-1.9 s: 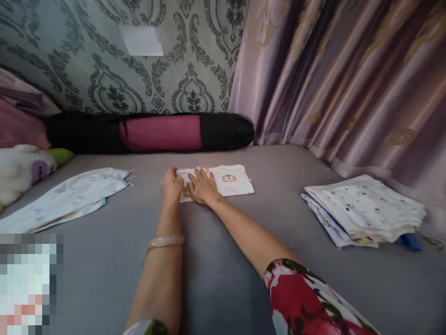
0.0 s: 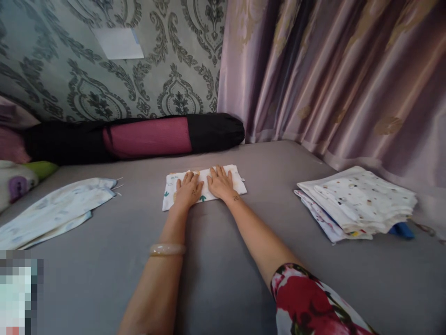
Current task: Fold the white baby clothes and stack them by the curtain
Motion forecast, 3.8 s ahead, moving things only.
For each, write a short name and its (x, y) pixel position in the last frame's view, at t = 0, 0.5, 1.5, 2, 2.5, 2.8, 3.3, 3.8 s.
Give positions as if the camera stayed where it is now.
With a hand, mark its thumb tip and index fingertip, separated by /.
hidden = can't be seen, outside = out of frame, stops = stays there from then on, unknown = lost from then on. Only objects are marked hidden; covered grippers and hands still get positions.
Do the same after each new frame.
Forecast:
white baby garment with lion print: (203, 187) (203, 187) (203, 187) (202, 187) (200, 188) (202, 185) (206, 169) (213, 215)
left hand: (201, 182)/(198, 174) (192, 180)/(186, 174) (192, 180)/(187, 175) (182, 177)/(184, 175) (181, 176)/(182, 175) (175, 174)/(175, 174) (168, 163)/(171, 159) (175, 236)/(184, 229)
right hand: (208, 176)/(211, 168) (220, 172)/(226, 167) (220, 173)/(226, 167) (225, 172)/(223, 169) (228, 173)/(223, 170) (230, 167)/(226, 163) (246, 156)/(236, 154) (260, 219)/(245, 219)

